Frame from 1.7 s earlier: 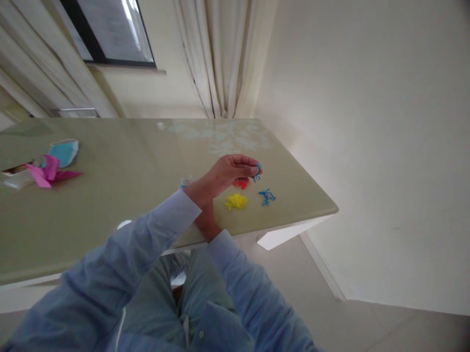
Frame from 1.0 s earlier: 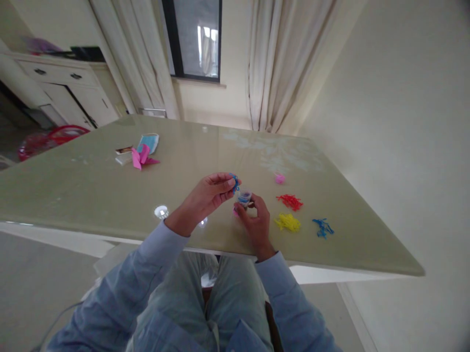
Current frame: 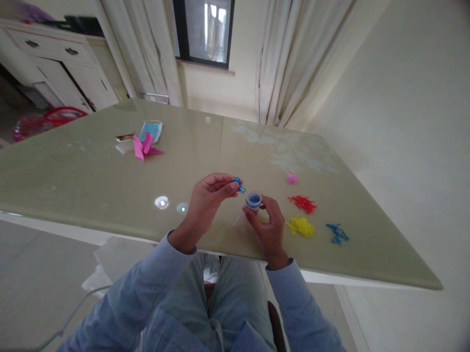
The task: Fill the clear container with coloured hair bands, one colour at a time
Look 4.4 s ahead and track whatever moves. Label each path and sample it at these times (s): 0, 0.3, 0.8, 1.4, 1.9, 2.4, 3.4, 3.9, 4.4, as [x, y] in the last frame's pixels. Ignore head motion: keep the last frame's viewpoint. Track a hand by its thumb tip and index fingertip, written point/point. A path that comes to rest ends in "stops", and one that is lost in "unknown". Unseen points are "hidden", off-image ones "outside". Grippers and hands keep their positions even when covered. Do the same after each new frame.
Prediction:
clear plastic container with pink base: [253, 204] [252, 205] [254, 207] [255, 205] [256, 204] [255, 204] [251, 199] [234, 196] [234, 198]
bunch of blue hair bands: [239, 185] [254, 194] [256, 203] [257, 200] [259, 201] hidden hidden hidden hidden
left hand: [242, 185]/[234, 180] [251, 192]/[253, 189] [252, 197]/[258, 207] [255, 197]/[257, 204] [259, 207]/[267, 200] [258, 218]/[257, 209] [250, 215]/[250, 198] [235, 207]/[244, 192] [235, 200]/[243, 190]
right hand: [247, 207]/[253, 198] [246, 208]/[252, 197] [247, 208]/[251, 198] [247, 208]/[253, 201] [250, 208]/[255, 200] [246, 210]/[252, 202] [259, 206]/[258, 193] [265, 214]/[266, 204] [307, 231]/[308, 220]

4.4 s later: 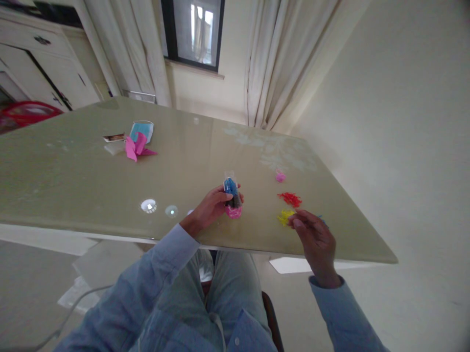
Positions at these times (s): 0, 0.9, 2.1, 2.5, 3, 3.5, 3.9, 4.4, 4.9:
bunch of blue hair bands: [320, 223] [320, 223] [320, 223] [324, 220] [337, 210] [321, 208] [273, 195] [259, 183] [251, 184]
left hand: [234, 196]/[240, 188] [243, 201]/[238, 193] [243, 200]/[236, 191] [242, 200]/[235, 192] [242, 200]/[235, 192] [242, 200]/[235, 192] [241, 202]/[235, 195] [241, 207]/[238, 193] [242, 208]/[240, 194]
right hand: [296, 221]/[297, 211] [332, 226]/[334, 216] [317, 223]/[311, 222] [322, 219]/[317, 219] [333, 208]/[331, 206] [320, 206]/[318, 203] [272, 194]/[271, 190] [261, 182]/[261, 178] [251, 186]/[250, 182]

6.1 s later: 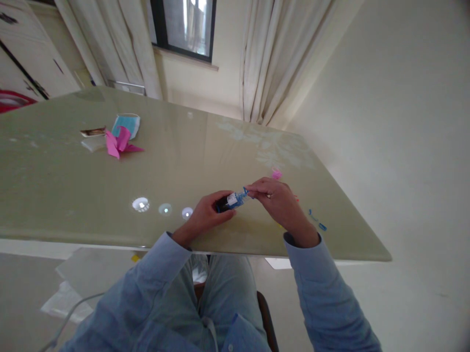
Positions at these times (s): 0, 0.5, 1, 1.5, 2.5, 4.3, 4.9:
clear plastic container with pink base: [229, 202] [229, 199] [230, 197] [229, 195] [225, 191] [231, 190] [221, 187]
left hand: [234, 212]/[234, 195] [234, 208]/[232, 192] [236, 209]/[232, 192] [236, 208]/[232, 192] [229, 196]/[231, 185] [311, 199]/[316, 203] [311, 209]/[311, 215]
right hand: [249, 191]/[242, 191] [243, 187]/[242, 190] [247, 179]/[239, 179] [242, 186]/[236, 166] [231, 206]/[235, 182] [224, 199]/[225, 184] [219, 199]/[221, 183]

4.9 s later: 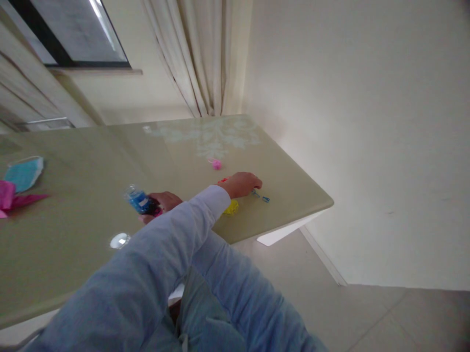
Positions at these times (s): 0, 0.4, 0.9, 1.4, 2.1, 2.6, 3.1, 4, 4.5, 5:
small bunch of blue hair bands: [261, 197] [261, 197] [261, 197] [261, 197] [261, 197] [264, 197] [266, 197] [268, 196] [270, 181] [113, 201]
left hand: [251, 187]/[256, 191] [249, 187]/[249, 191] [254, 188]/[253, 191] [253, 187]/[251, 190] [257, 192]/[256, 195] [255, 189]/[258, 191] [264, 191]/[263, 194] [264, 193]/[262, 195] [269, 183]/[267, 187] [124, 205]/[135, 202]

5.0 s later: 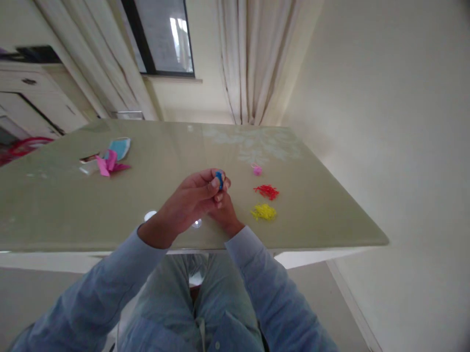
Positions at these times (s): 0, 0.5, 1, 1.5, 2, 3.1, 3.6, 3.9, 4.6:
small bunch of blue hair bands: [220, 181] [175, 180] [188, 180] [189, 179] hidden hidden hidden hidden hidden
left hand: [229, 185]/[225, 186] [185, 181]/[186, 183] [185, 177]/[190, 180] [188, 175]/[193, 181] [197, 193]/[199, 183] [191, 193]/[195, 189] [191, 198]/[196, 200] [193, 187]/[196, 180] [193, 191]/[205, 181]

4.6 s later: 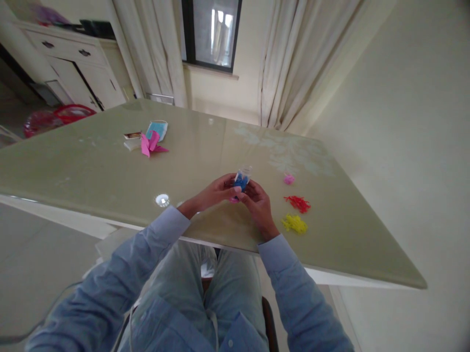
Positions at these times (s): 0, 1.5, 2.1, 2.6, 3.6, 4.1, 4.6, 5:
clear plastic container with pink base: [241, 184] [230, 190] [230, 188] [232, 185] [229, 192] [229, 187] [232, 190] [232, 190]
left hand: [242, 189]/[247, 181] [237, 198]/[240, 188] [237, 197]/[240, 187] [237, 195]/[240, 186] [233, 195]/[236, 191] [229, 183]/[238, 182] [234, 190]/[239, 186] [234, 189]/[238, 184]
right hand: [239, 194]/[241, 179] [235, 195]/[233, 190] [240, 190]/[238, 182] [239, 189]/[237, 181] [229, 194]/[230, 191] [269, 187]/[266, 186] [303, 228]/[302, 216] [294, 223]/[291, 217]

